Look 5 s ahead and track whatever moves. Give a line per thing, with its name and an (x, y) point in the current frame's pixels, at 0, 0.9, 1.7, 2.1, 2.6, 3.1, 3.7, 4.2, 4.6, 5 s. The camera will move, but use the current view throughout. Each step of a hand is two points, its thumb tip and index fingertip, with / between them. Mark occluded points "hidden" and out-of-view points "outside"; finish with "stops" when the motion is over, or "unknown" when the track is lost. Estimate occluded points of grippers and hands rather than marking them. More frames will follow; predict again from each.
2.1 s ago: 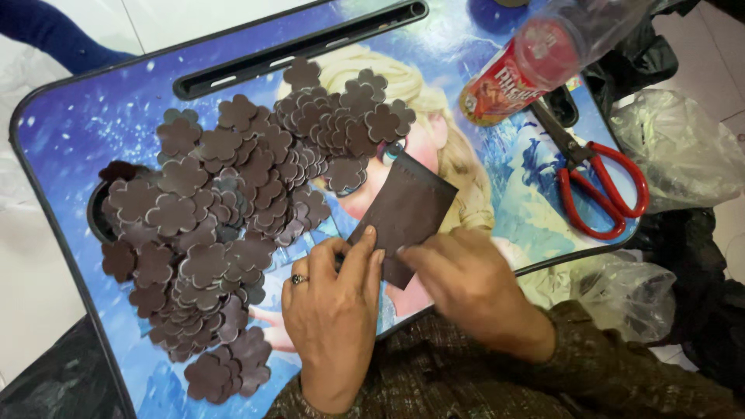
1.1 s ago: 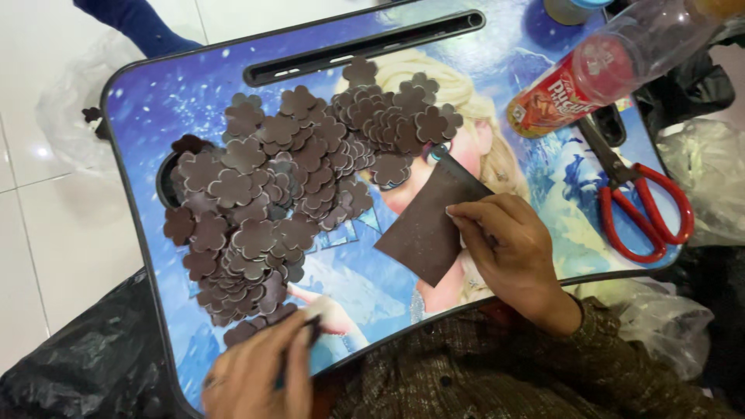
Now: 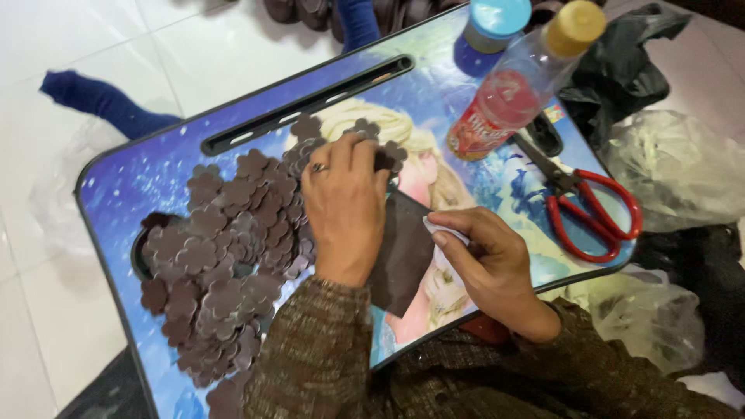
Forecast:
plastic bottle with red label and yellow cap: (512, 93) (512, 93) (566, 49) (519, 87) stops
small white cloth: (440, 228) (563, 115) (590, 127) (607, 52) (531, 143) (420, 258) (425, 264) (409, 275) stops
brown leather flower cutout: (382, 161) (399, 266) (401, 263) (410, 260) (402, 260) (405, 262) stops
left hand: (388, 173)/(374, 148) (382, 279)/(367, 255) (405, 281)/(398, 258) (403, 283)/(392, 263) (411, 278)/(389, 257) (412, 279)/(398, 255) (406, 280)/(399, 254) (392, 287)/(399, 255) (390, 287)/(398, 253) (405, 277)/(399, 253)
right hand: (441, 235)/(438, 216) (573, 31)/(582, 2) (686, 54)/(660, 41) (616, 52)/(619, 41) (550, 168)/(549, 155) (432, 277)/(425, 261) (436, 284)/(427, 266) (418, 294)/(407, 277) (413, 294)/(401, 274) (430, 282)/(419, 263)

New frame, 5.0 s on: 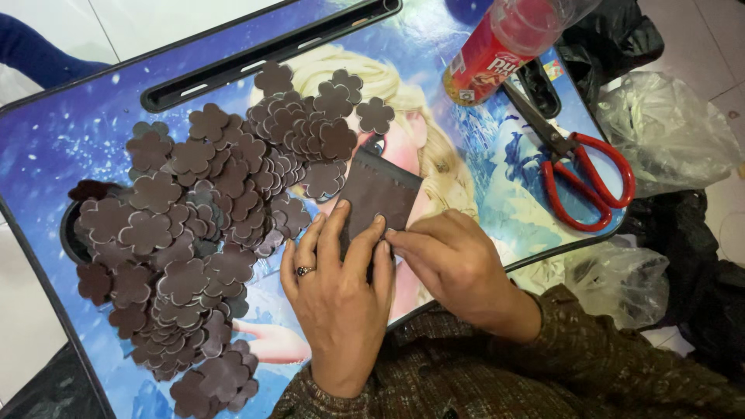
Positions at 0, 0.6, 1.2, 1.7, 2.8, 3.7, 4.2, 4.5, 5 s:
small white cloth: (384, 247) (388, 248) (428, 234) hidden (383, 210) (399, 189) (408, 178) (403, 181) (403, 184)
rectangular brown leather piece: (376, 205) (375, 205) (373, 206) (366, 214) (364, 214) (361, 209) (366, 201) (372, 196) (368, 213)
brown leather flower cutout: (385, 227) (387, 228) (389, 232) (387, 230) (392, 227) (385, 223) (391, 199) (388, 205) (365, 238)
left hand: (383, 246)/(376, 221) (376, 250)/(376, 222) (381, 256)/(382, 227) (399, 274)/(378, 248) (403, 267)/(388, 250) (402, 266)/(388, 242) (393, 243)/(386, 203) (387, 226)/(381, 221) (356, 258)/(345, 262)
right hand: (409, 251)/(398, 231) (410, 258)/(399, 242) (433, 231)/(427, 218) (396, 252)/(378, 237) (394, 216)/(387, 206) (386, 213)/(380, 207) (418, 179)/(411, 171) (415, 186)/(410, 174) (412, 188)/(408, 177)

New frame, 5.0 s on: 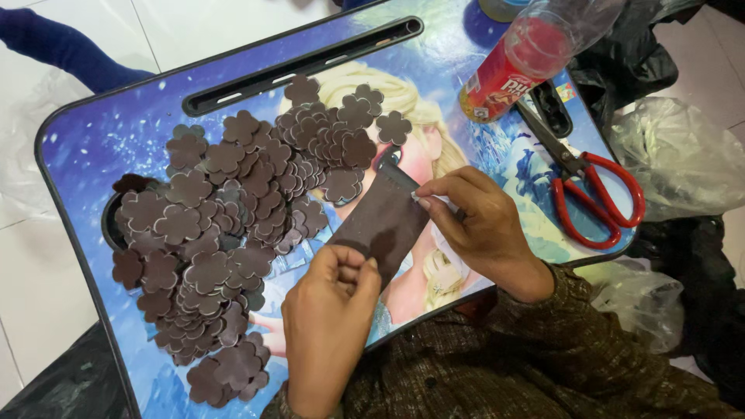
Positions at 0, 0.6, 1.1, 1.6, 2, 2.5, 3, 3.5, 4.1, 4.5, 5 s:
plastic bottle with red label and yellow cap: (537, 49) (537, 49) (537, 49) (537, 49) (537, 49) (537, 49) (537, 49) (542, 42) (539, 71) (532, 58) (538, 67)
small white cloth: (419, 197) (394, 235) (394, 238) (394, 240) (429, 238) (600, 147) (619, 52) (647, 2) (598, 109) (635, 9) (390, 239)
rectangular brown leather piece: (384, 223) (388, 219) (391, 217) (393, 217) (393, 217) (381, 237) (368, 230) (370, 232) (379, 231) (388, 228) (382, 226)
brown leather flower cutout: (380, 247) (377, 243) (380, 242) (379, 238) (391, 239) (383, 251) (367, 250) (370, 250) (377, 251) (390, 247) (395, 252)
left hand: (370, 266)/(360, 269) (378, 255)/(368, 233) (381, 258)/(370, 236) (381, 257)/(364, 218) (389, 265)/(390, 249) (378, 276)/(362, 246) (363, 267)/(348, 242) (364, 273)/(348, 244) (373, 271)/(359, 241) (386, 274)/(366, 242) (402, 277)/(384, 263)
right hand: (428, 201)/(424, 191) (406, 235)/(403, 226) (401, 247)/(396, 237) (406, 253)/(400, 240) (438, 245)/(437, 236) (641, 96)/(643, 86) outside outside (681, 25)/(658, 25) (612, 17)/outside (412, 244)/(401, 231)

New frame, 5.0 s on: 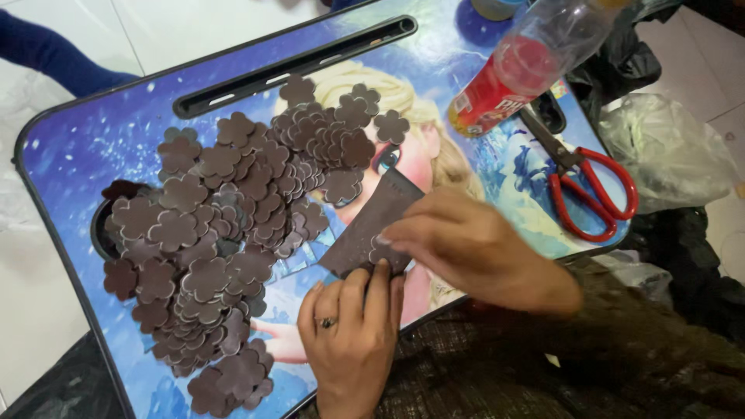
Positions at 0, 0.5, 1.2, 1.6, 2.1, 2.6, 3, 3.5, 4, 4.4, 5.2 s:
small white cloth: (384, 240) (371, 245) (383, 237) (399, 229) (398, 241) (423, 244) (398, 243) (403, 253) (385, 267) (391, 261) (424, 219)
rectangular brown leather piece: (375, 227) (372, 226) (373, 227) (375, 226) (378, 227) (383, 231) (386, 236) stops
brown leather flower cutout: (389, 253) (388, 254) (391, 251) (394, 247) (399, 250) (400, 247) (395, 250) (394, 251) (393, 250) (393, 249) (384, 237)
left hand: (396, 278)/(378, 264) (398, 276)/(383, 268) (397, 278)/(386, 267) (399, 274)/(386, 255) (397, 274)/(383, 251) (409, 258)/(381, 238) (378, 259)/(382, 234) (379, 259)/(383, 233) (376, 258)/(382, 233) (374, 258)/(384, 231) (372, 254)/(367, 219)
right hand: (406, 244)/(395, 231) (391, 261)/(376, 241) (411, 242)/(391, 229) (416, 239)/(404, 229) (415, 254)/(409, 241) (438, 251)/(434, 239) (413, 256)/(409, 241) (410, 264)/(406, 251) (400, 283)/(392, 267) (408, 272)/(399, 258) (431, 228)/(430, 218)

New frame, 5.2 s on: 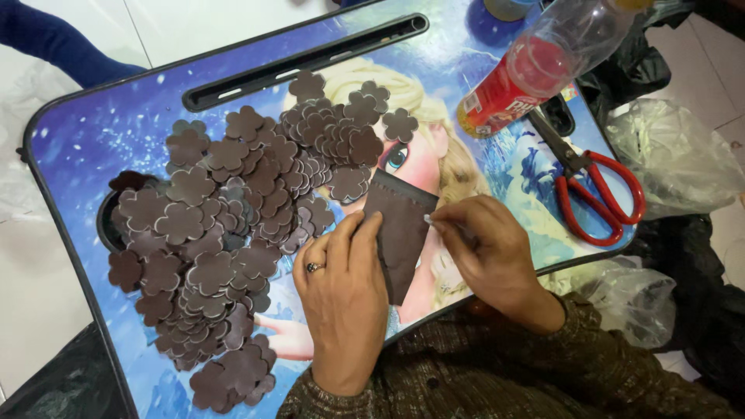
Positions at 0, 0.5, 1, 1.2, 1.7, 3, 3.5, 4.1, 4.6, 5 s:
plastic bottle with red label and yellow cap: (539, 66) (539, 66) (539, 66) (539, 66) (539, 66) (532, 68) (521, 72) stops
small white cloth: (430, 219) (411, 208) (408, 211) (468, 218) (612, 88) (665, 24) (470, 183) (428, 220) (430, 232) (382, 238)
rectangular brown leather piece: (396, 233) (390, 228) (381, 242) (387, 236) stops
brown leather flower cutout: (390, 236) (396, 235) (255, 352) hidden hidden hidden hidden hidden hidden hidden
brown leather flower cutout: hidden hidden hidden hidden hidden (356, 204) (381, 240) (362, 231) stops
brown leather flower cutout: hidden hidden hidden hidden hidden hidden hidden (311, 227) (392, 251) (385, 253)
left hand: (377, 252)/(373, 217) (395, 251)/(387, 239) (248, 358)/(237, 346) (269, 320)/(261, 304) (355, 194)/(345, 169) (349, 234)/(341, 216) (380, 273)/(367, 247) (333, 254)/(295, 221) (401, 279)/(376, 243) (385, 274)/(378, 261)
right hand: (437, 228)/(436, 218) (423, 212)/(420, 202) (420, 218)/(416, 207) (475, 190)/(473, 177) outside (618, 40)/outside (496, 201)/(488, 181) (430, 230)/(420, 213) (436, 233)/(426, 215) (409, 251)/(389, 234)

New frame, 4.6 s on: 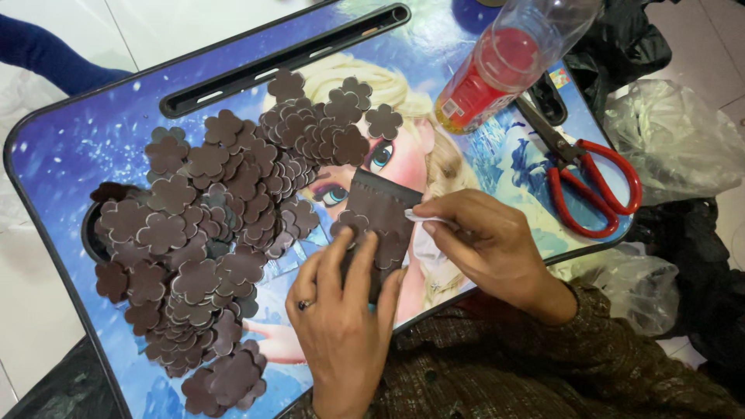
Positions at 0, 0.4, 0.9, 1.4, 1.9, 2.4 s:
small white cloth: (424, 227) (375, 234) (401, 259) (394, 250) (395, 260) (431, 266)
left hand: (396, 275)/(369, 240) (380, 270)/(373, 258) (384, 267)/(374, 254) (371, 273)/(374, 250) (368, 272)/(373, 248) (387, 272)/(380, 248)
right hand: (430, 228)/(420, 210) (404, 246)/(381, 231) (423, 271)/(407, 252) (411, 268)/(401, 252) (418, 273)/(403, 255) (432, 244)/(421, 231)

